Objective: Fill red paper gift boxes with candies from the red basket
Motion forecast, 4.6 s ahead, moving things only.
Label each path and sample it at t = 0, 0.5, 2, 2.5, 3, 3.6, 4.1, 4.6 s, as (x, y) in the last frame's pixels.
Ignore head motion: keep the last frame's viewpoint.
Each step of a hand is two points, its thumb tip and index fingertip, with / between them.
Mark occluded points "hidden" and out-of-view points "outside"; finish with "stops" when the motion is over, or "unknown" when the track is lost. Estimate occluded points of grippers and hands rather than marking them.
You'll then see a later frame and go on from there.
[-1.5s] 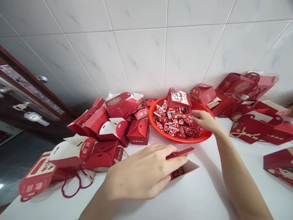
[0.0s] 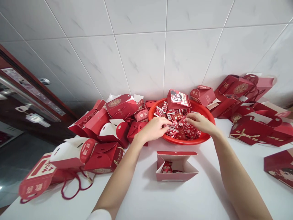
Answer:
red candy packet with white ends: hidden (180, 126) (177, 114) (179, 114) (180, 115) (181, 114) (196, 119) (203, 179)
left hand: (168, 126)/(175, 126) (171, 133)/(174, 134) (178, 118)/(177, 114) (180, 116)/(177, 119) (177, 112)/(173, 122) (181, 116)/(178, 115) (172, 149)/(173, 147) (160, 163)/(172, 160)
right hand: (185, 118)/(188, 123) (181, 120)/(186, 125) (178, 117)/(183, 112) (182, 112)/(187, 118) (182, 110)/(184, 115) (183, 108)/(184, 111) (195, 120)/(194, 115) (207, 185)/(199, 187)

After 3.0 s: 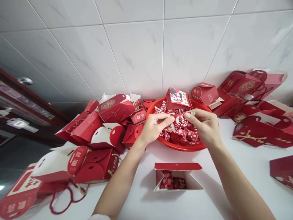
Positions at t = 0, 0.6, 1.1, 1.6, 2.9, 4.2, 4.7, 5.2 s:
red paper gift box with window: (178, 177) (178, 177) (178, 177) (178, 175) (181, 176) (177, 173) (180, 180) (188, 195)
red candy packet with white ends: (181, 120) (182, 118) (201, 128) (210, 202) (194, 174) (177, 178) hidden hidden
left hand: (177, 117)/(173, 127) (182, 122)/(178, 119) (172, 167)/(173, 163) (159, 178)/(172, 172) (167, 184)/(179, 166) (163, 187)/(174, 167) (172, 192)/(178, 173) (164, 204)/(179, 189)
right hand: (183, 114)/(185, 120) (185, 112)/(185, 114) (199, 129)/(197, 122) (215, 211)/(206, 213) (193, 177)/(185, 174) (186, 170)/(178, 180) unknown

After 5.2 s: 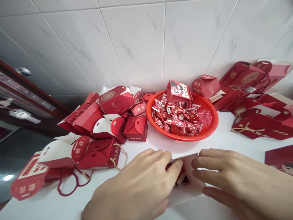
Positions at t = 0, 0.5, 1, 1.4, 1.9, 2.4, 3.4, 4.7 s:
red paper gift box with window: (185, 178) (185, 181) (186, 180) (185, 179) (186, 178) (186, 179) (179, 181) (179, 181)
left hand: (163, 186)/(177, 173) (165, 190)/(180, 171) (166, 194)/(181, 173) (168, 188)/(179, 172) (174, 177)/(180, 170) (175, 182)/(181, 171) (178, 118)/(177, 123) (167, 108)/(168, 117)
right hand: (202, 185)/(202, 196) (184, 118)/(176, 116) (178, 122)/(181, 125) (175, 127)/(176, 130) (177, 127)/(173, 122) (174, 118)/(171, 117) (178, 119)/(174, 107) (176, 121)/(177, 121)

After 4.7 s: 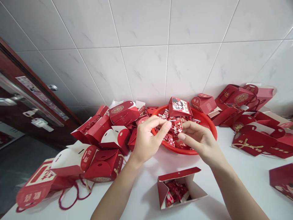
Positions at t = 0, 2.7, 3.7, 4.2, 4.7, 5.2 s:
red paper gift box with window: (180, 189) (185, 176) (180, 178) (175, 172) (176, 172) (175, 178)
small red patterned candy: (176, 127) (190, 171) hidden hidden hidden hidden
left hand: (170, 122)/(171, 130) (171, 181)/(182, 167) (165, 177)/(179, 169) (166, 161)/(165, 169) (171, 158)/(159, 166) (167, 172)/(168, 139)
right hand: (177, 134)/(179, 134) (194, 169)/(197, 176) (211, 199)/(192, 185) (202, 182)/(186, 167) (192, 163)/(194, 167) (188, 163)/(190, 149)

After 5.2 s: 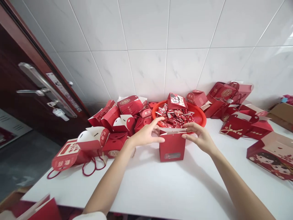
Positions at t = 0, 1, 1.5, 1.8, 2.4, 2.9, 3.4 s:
red paper gift box with window: (172, 145) (172, 155) (171, 155) (171, 155) (171, 155) (174, 155) (169, 142)
left hand: (166, 141)/(166, 121) (169, 136)/(170, 134) (169, 134)/(171, 129) (168, 136)/(169, 135) (169, 136)/(170, 133) (172, 137)/(172, 137) (166, 133)/(167, 132)
right hand: (181, 135)/(183, 128) (182, 136)/(180, 134) (182, 136)/(178, 133) (182, 138)/(178, 135) (179, 139)/(177, 135) (182, 138)/(180, 136) (194, 132)/(191, 139)

